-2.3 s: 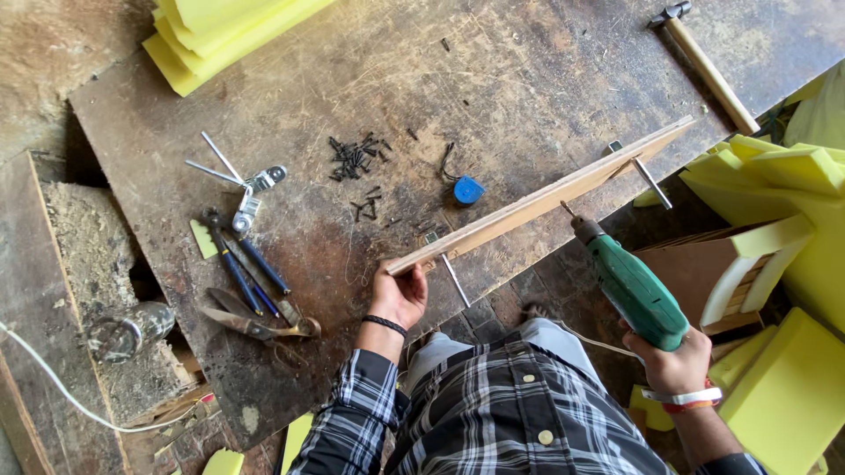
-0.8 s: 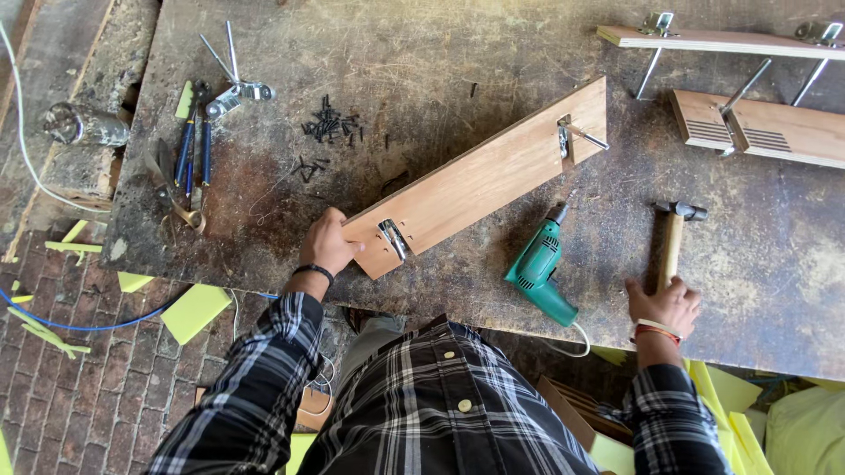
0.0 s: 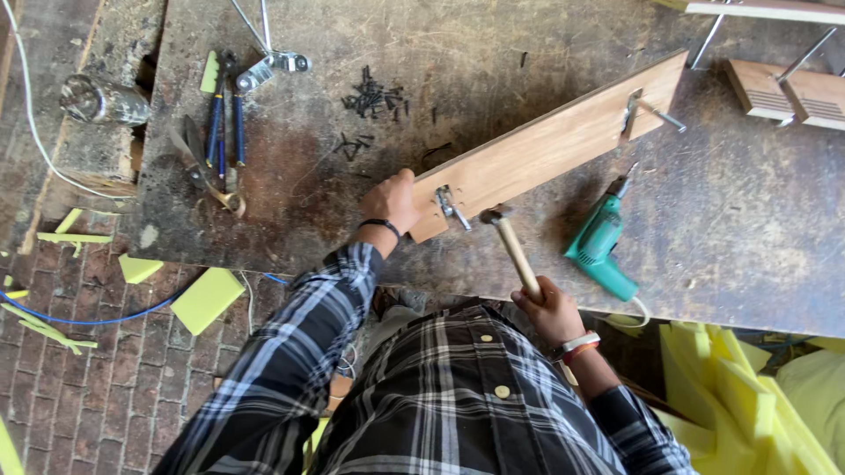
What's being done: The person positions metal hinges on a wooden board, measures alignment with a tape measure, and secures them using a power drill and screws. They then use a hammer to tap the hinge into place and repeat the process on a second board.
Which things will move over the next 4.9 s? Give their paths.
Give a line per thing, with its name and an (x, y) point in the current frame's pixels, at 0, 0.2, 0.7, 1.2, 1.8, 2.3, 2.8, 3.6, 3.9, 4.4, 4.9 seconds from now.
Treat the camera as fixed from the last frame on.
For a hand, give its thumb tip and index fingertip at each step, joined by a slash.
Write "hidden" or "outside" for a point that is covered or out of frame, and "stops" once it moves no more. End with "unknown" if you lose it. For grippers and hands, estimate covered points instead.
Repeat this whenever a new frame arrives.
hammer with wooden handle: (520, 264) (499, 235) (519, 224) (518, 273) (508, 265) (474, 268) (489, 249) (581, 273) (695, 246) (700, 253) (700, 253)
left hand: (418, 206)/(407, 189) (424, 201)/(411, 187) (422, 194)/(414, 181) (421, 197)/(410, 183) (414, 195)/(408, 177) (412, 193)/(409, 182) (415, 191)/(411, 181) (416, 201)/(409, 186) (410, 203)/(404, 188) (423, 196)/(404, 196) (424, 152)/(398, 153)
right hand: (516, 288)/(528, 289) (516, 269)/(507, 277) (530, 250)/(524, 267) (526, 295)/(527, 310) (513, 286)/(509, 298) (478, 284)/(488, 294) (488, 278)/(488, 272) (566, 302)/(579, 297) (670, 269)/(693, 264) (566, 260)/(570, 242) (424, 339)/(399, 298)

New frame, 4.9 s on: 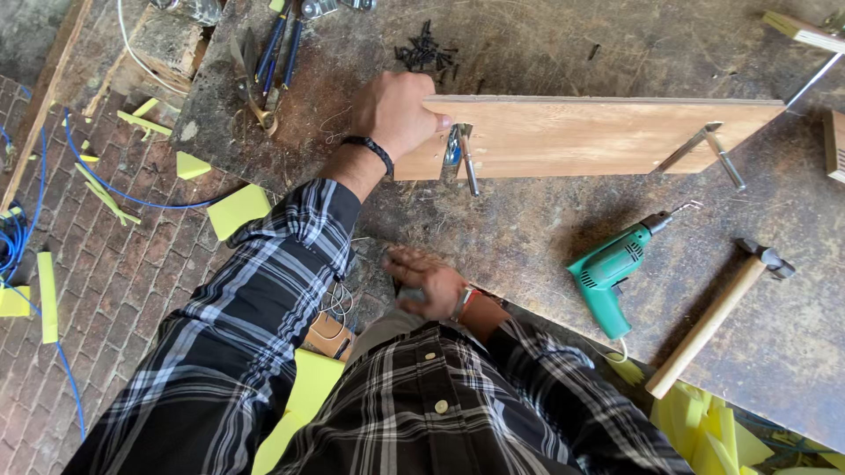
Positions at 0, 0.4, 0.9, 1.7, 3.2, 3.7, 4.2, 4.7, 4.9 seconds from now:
wooden board with two hinges attached: (581, 136) (583, 138) (589, 180) outside (763, 17) hidden hidden hidden hidden
left hand: (451, 118)/(425, 112) (448, 125)/(425, 118) (426, 188)/(426, 176) (513, 216)/(524, 192) (398, 177)/(403, 176) (373, 165)/(378, 165) (292, 210)/(296, 229) (290, 391)/(285, 384) (279, 443)/(279, 436)
right hand: (403, 304)/(392, 259) (371, 328)/(354, 298) (612, 202)/(577, 205) outside (509, 125)/(510, 125) (507, 125)/(512, 125) (410, 175)/(410, 169) (340, 277)/(339, 276) (292, 322)/(293, 321)

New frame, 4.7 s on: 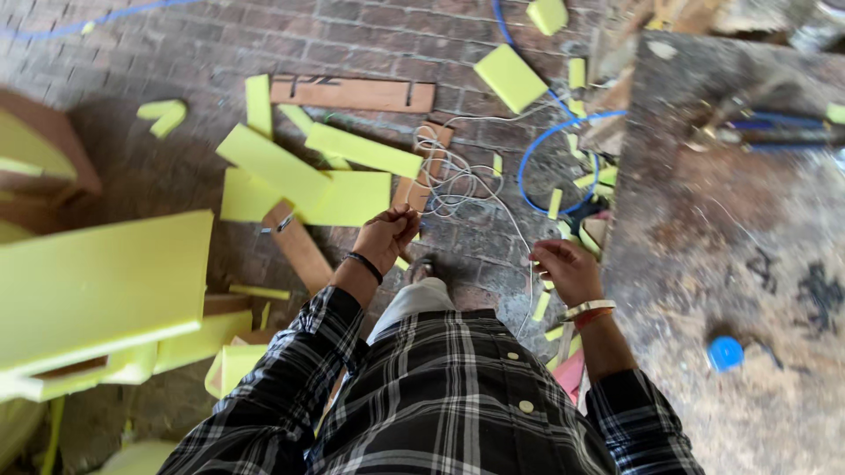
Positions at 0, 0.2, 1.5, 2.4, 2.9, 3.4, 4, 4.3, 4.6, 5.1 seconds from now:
slotted wooden board: (421, 169) (421, 169) (421, 169) (421, 169) (419, 179) (420, 177) (411, 160) (352, 153) (315, 95) (337, 12)
thin blue string: hidden hidden hidden hidden (346, 165) (346, 165) (346, 165) (338, 158) (281, 110) (267, 7)
left hand: (401, 217)/(407, 211) (352, 220)/(358, 218) (348, 154)/(350, 154) (361, 228)/(358, 225) (389, 217)/(391, 216) (384, 209)/(388, 210) (412, 219)/(413, 220) (380, 216)/(381, 217) (318, 130)/(281, 142) (263, 52)/(250, 45)
right hand: (540, 249)/(535, 245) (482, 212)/(478, 209) (436, 67)/(436, 73) (438, 213)/(433, 213) (414, 226)/(404, 208) (422, 222)/(405, 205) (417, 195)/(414, 186) (371, 148)/(368, 136) (321, 86)/(322, 78) (346, 13)/outside

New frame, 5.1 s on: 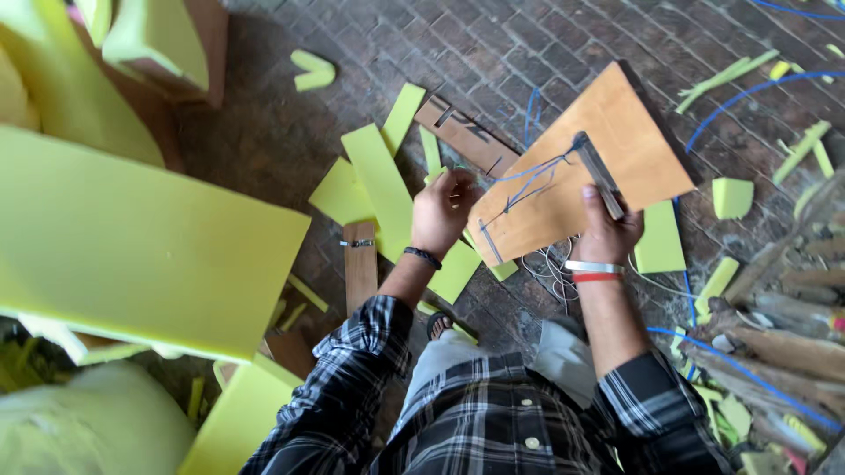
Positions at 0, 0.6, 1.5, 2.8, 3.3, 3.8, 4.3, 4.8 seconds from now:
slotted wooden board: (574, 172) (843, 470) outside outside outside outside outside outside
thin blue string: (531, 175) (766, 348) outside hidden hidden hidden hidden hidden
left hand: (483, 184)/(474, 170) (554, 208)/(562, 203) outside outside outside outside outside outside
right hand: (589, 190)/(614, 182) outside outside outside outside outside outside outside

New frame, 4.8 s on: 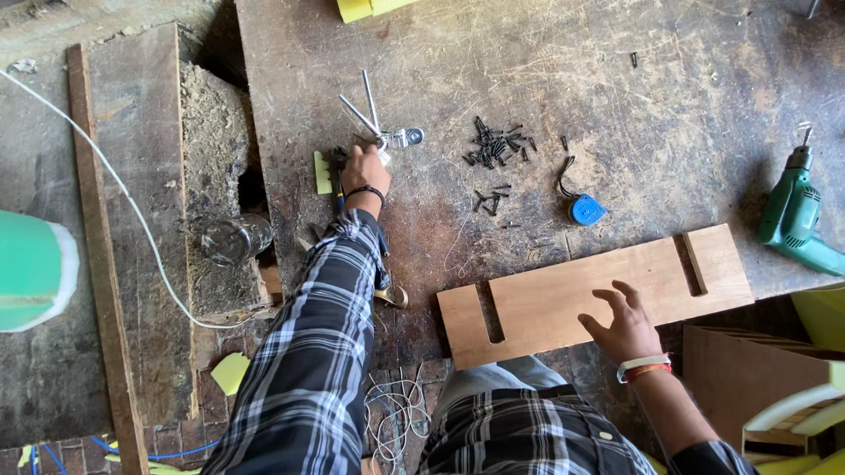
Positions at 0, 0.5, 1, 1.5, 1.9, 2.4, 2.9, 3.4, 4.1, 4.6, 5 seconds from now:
slotted wooden board: (594, 294) (594, 294) (594, 294) (563, 287) (557, 292) (562, 307) (562, 308) (575, 310) stops
metal hinge with rod: (379, 149) (361, 148) (660, 295) (791, 284) (767, 288) (692, 282) (659, 283) stops
left hand: (382, 167)/(373, 151) (393, 187)/(367, 143) (641, 337)/(645, 269) (575, 304)/(598, 263) (575, 319)/(587, 293) (575, 332)/(588, 306) (569, 333)/(588, 310) (611, 334)/(602, 302) (640, 310)/(634, 287) stops
right hand: (583, 318)/(598, 292) (576, 319)/(583, 298) (664, 274)/(637, 274) (792, 274)/(788, 276) (755, 282)/(774, 279) (677, 271)/(700, 259) (646, 290)/(669, 280) (683, 291)/(685, 270) (671, 306)/(669, 278) stops

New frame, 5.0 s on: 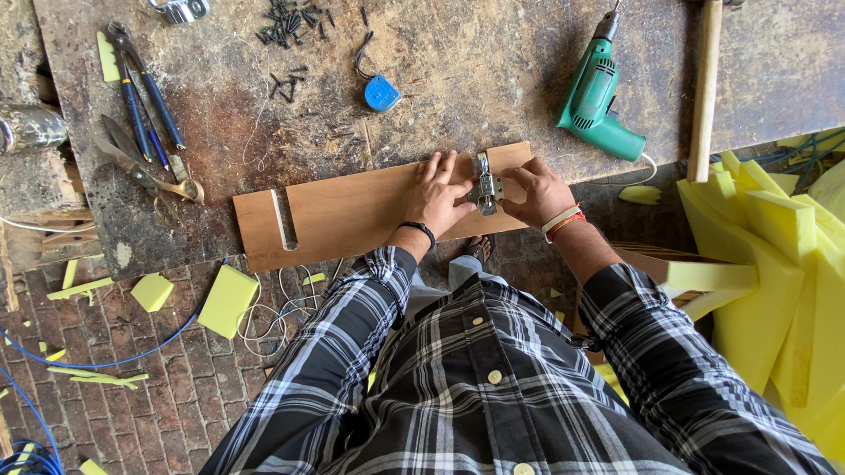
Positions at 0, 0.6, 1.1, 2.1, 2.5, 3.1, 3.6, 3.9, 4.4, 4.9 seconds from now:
blue tape measure: (380, 92) (380, 92) (394, 100) (512, 283) (508, 277) stops
left hand: (476, 209)/(474, 187) (435, 178)/(428, 147) (384, 122)/(398, 91) (482, 188)/(481, 149) (483, 197)/(478, 147) stops
right hand: (504, 206)/(503, 176) (523, 190)/(531, 169) (485, 206)/(495, 189) (506, 255)/(498, 259) (505, 247)/(495, 251) (501, 241)/(492, 239) stops

